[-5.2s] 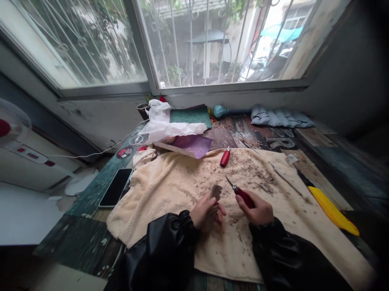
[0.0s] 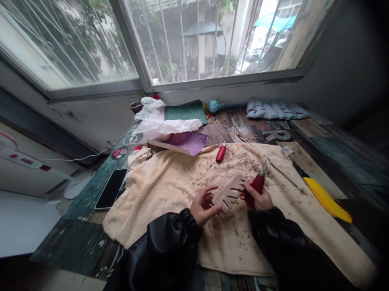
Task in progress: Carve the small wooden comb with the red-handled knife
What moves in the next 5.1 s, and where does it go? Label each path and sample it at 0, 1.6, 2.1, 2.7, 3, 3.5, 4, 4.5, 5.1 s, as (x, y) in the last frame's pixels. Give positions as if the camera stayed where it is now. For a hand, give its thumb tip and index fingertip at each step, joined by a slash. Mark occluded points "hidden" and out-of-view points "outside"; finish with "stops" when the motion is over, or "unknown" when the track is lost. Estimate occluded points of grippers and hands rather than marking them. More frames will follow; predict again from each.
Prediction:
small wooden comb: (229, 193) (228, 199) (228, 199) (228, 199) (227, 191) (221, 196) (220, 202) stops
red-handled carving knife: (258, 183) (219, 205) (266, 204) (264, 175) (266, 184) (257, 186) (236, 182) (242, 184) (242, 187)
left hand: (221, 205)/(216, 188) (192, 188)/(208, 180) (183, 198)/(202, 187) (214, 196)/(212, 188) (219, 202)/(215, 189) (215, 195)/(213, 181) (214, 192)/(210, 181) (214, 224)/(211, 212) (201, 193)/(209, 196)
right hand: (243, 183)/(249, 183) (226, 202)/(213, 192) (237, 212)/(227, 196) (250, 179)/(252, 179) (251, 181)/(254, 184) (241, 184)/(244, 185) (222, 189)/(222, 182) (228, 191)/(228, 185) (227, 192)/(227, 188)

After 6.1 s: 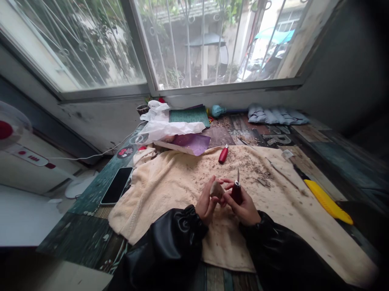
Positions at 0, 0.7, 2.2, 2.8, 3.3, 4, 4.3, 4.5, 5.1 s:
small wooden comb: (216, 191) (206, 189) (210, 194) stops
red-handled carving knife: (237, 190) (221, 205) (225, 213) stops
left hand: (215, 200)/(213, 176) (203, 200)/(208, 178) (218, 214)/(215, 203) (218, 215)/(215, 205) (218, 215)/(215, 205) (216, 219)/(214, 205) (215, 218)/(214, 204) (214, 217)/(214, 204) (217, 213)/(214, 205)
right hand: (225, 196)/(227, 191) (220, 209)/(217, 204) (223, 217)/(230, 219) (224, 217)/(233, 221) (224, 217)/(229, 218) stops

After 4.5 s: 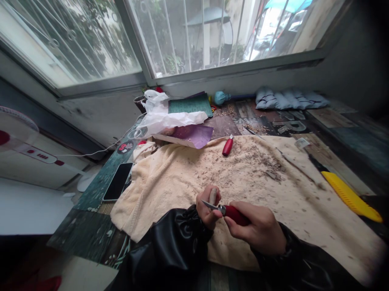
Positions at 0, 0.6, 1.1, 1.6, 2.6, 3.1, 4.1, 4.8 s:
red-handled carving knife: (230, 213) (231, 211) (229, 208) (230, 204) stops
left hand: (218, 217)/(217, 201) (221, 212)/(217, 202) (223, 208)/(217, 202) (224, 205)/(217, 203) stops
right hand: (225, 217)/(232, 219) (227, 217)/(232, 217) (226, 212)/(229, 214) (226, 209)/(228, 209) (225, 208)/(227, 207) (224, 210)/(226, 210) stops

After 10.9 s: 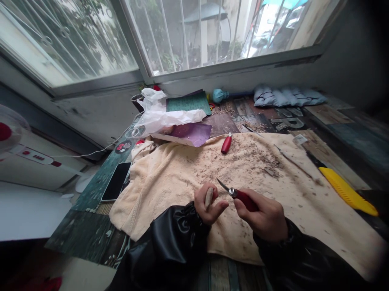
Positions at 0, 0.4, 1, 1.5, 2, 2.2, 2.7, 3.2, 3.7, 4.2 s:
small wooden comb: (208, 198) (213, 200) (216, 203) (214, 200) (209, 195) (209, 194) (209, 194) (209, 194) (206, 193) (206, 192)
red-handled carving knife: (238, 196) (248, 189) (261, 187) (254, 190) (228, 208) (228, 207) (228, 206) (227, 206) (223, 201) (223, 200)
left hand: (228, 205)/(216, 199) (232, 212)/(226, 185) (234, 216)/(227, 179) (231, 207)/(228, 191) (219, 191)/(216, 198) (219, 191)/(215, 198) (220, 192)/(215, 199) (220, 189)/(214, 198) (217, 186)/(211, 195) (217, 187)/(211, 196)
right hand: (236, 200)/(237, 197) (238, 196)/(241, 201) (244, 191)/(247, 197) (239, 194)/(241, 198) (224, 212)/(230, 213) (223, 211)/(229, 212) (224, 210)/(230, 211) (224, 209)/(228, 210) (219, 205)/(223, 207) (219, 205)/(223, 206)

